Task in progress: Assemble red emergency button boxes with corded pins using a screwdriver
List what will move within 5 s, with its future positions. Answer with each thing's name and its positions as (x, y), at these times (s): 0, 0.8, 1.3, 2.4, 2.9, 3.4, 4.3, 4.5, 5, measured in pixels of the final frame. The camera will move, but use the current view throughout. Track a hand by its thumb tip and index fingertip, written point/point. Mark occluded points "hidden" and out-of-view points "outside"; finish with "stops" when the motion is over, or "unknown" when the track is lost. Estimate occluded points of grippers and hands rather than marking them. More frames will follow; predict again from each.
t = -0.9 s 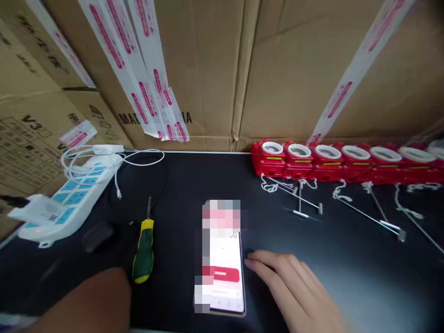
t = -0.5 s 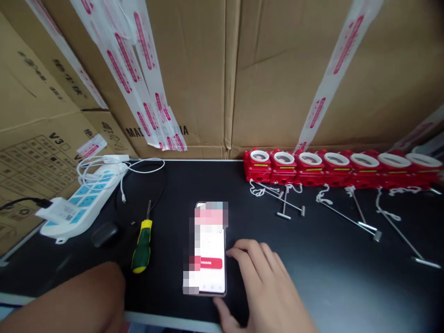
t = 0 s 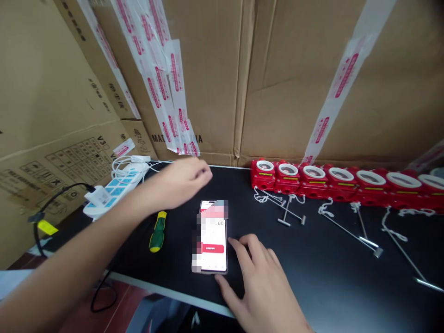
smartphone: (212, 237) (244, 230) (233, 227) (239, 227) (204, 186) (144, 175) (159, 185) stops
green and yellow screwdriver: (158, 230) (158, 230) (158, 230) (158, 230) (158, 230) (158, 230) (163, 223) (184, 221) (212, 229)
right hand: (225, 269)/(226, 244) (246, 264)/(248, 257) (247, 262)/(244, 258) unknown

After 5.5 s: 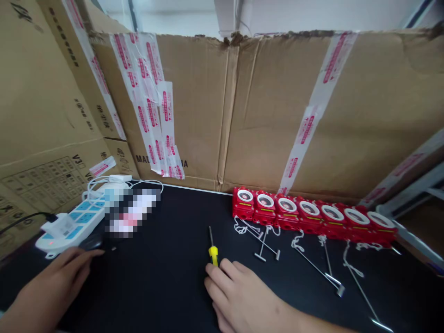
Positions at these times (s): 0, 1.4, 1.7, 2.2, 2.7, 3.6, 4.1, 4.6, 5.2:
green and yellow screwdriver: (214, 259) (226, 253) (232, 254) (238, 262) (236, 262) (236, 276) stops
red emergency button box: (243, 203) (243, 203) (243, 203) (243, 203) (243, 203) (236, 203) (216, 201) (210, 202) (188, 193)
metal T-pin with white cord: (262, 241) (262, 241) (262, 241) (262, 241) (262, 241) (262, 241) (234, 229) (223, 220) (210, 219)
metal T-pin with white cord: (262, 246) (262, 246) (262, 246) (262, 246) (262, 246) (261, 245) (253, 243) (249, 248) (219, 236)
left hand: (90, 266)/(105, 258) (208, 190)/(206, 188) (216, 207)/(216, 211) (218, 210)/(219, 214) (222, 226)/(221, 229) (225, 220)/(231, 222) (212, 221)/(210, 225) (204, 214)/(220, 202) (188, 203)/(192, 189)
right hand: (208, 309)/(206, 283) (233, 275)/(221, 270) (240, 284)/(225, 268) (238, 278)/(233, 260) (241, 275)/(230, 257) (255, 239)/(257, 239) (254, 243)/(255, 244) (262, 249)/(259, 255) (233, 232)/(229, 233)

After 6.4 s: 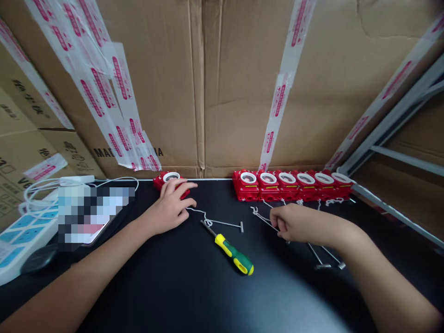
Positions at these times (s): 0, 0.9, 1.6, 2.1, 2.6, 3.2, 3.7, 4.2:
red emergency button box: (172, 185) (178, 206) stops
metal T-pin with white cord: (224, 223) (224, 220) (210, 218) (212, 230) (212, 226) (210, 230) (209, 231) (212, 235)
left hand: (184, 205)/(194, 207) (191, 220)/(199, 221) (206, 222)/(213, 215) (210, 238)/(217, 232) (214, 232)/(214, 232) (210, 222)/(204, 234) (211, 224)/(206, 235) (214, 230)/(211, 241)
right hand: (276, 232)/(277, 228) (244, 226)/(241, 229) (221, 222)/(219, 229) (221, 219)/(219, 224) (215, 234)/(215, 235) (217, 246)/(217, 253) (215, 233)/(215, 234) (213, 247)/(215, 246)

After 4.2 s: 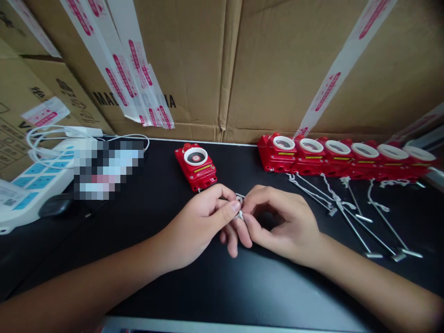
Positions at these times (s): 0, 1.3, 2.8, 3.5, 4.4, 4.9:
metal T-pin with white cord: (239, 205) (242, 206) (234, 197) stops
left hand: (243, 199)/(238, 213) (258, 200)/(244, 215) (232, 230)/(232, 231) (235, 228)/(229, 215) (237, 237)/(226, 214) (238, 231)/(226, 210)
right hand: (241, 219)/(245, 219) (239, 216)/(245, 221) (233, 229)/(236, 231) (248, 223)/(246, 227) (235, 229)/(240, 233) (246, 228)/(244, 228)

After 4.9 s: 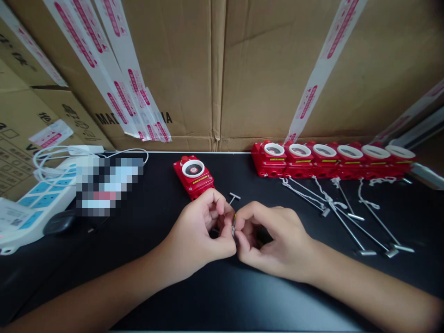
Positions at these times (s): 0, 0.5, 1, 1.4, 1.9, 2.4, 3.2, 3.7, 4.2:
left hand: (234, 236)/(221, 217) (233, 233)/(219, 217) (237, 245)/(217, 222) (232, 231)/(223, 215) (228, 241)/(226, 223) (226, 233)/(219, 220) (233, 229)/(215, 214) (233, 227)/(229, 218) (233, 224)/(227, 224)
right hand: (241, 233)/(239, 233) (236, 226)/(235, 235) (240, 234)/(237, 237) (241, 230)/(237, 235) (227, 234)/(225, 237) (232, 229)/(232, 234) (236, 227)/(231, 228) (243, 219)/(241, 229) (248, 225)/(244, 232)

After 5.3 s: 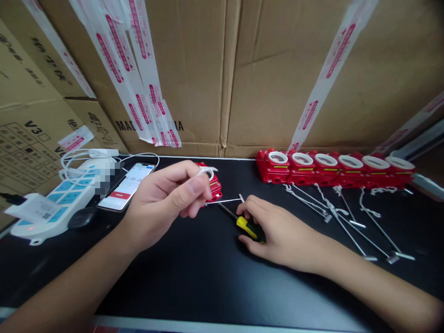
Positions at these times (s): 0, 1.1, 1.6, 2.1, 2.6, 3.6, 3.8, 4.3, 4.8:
metal T-pin with white cord: (223, 201) (258, 182) (244, 198) (240, 224) (229, 230) (223, 229) (222, 227) (226, 232) (230, 201)
left hand: (206, 176)/(205, 197) (218, 203)/(221, 212) (229, 212)/(231, 206) (236, 207)/(234, 206) (244, 222)/(238, 207) (237, 208)/(231, 211) (237, 212)/(233, 205) (246, 223)/(232, 207) (227, 198)/(217, 190)
right hand: (246, 236)/(242, 222) (267, 190)/(266, 197) (255, 197)/(260, 214) (243, 228)/(245, 238) (244, 214)/(248, 220) (278, 193)/(291, 209) (284, 184)/(299, 201) (235, 233)/(236, 213) (235, 223)/(229, 211)

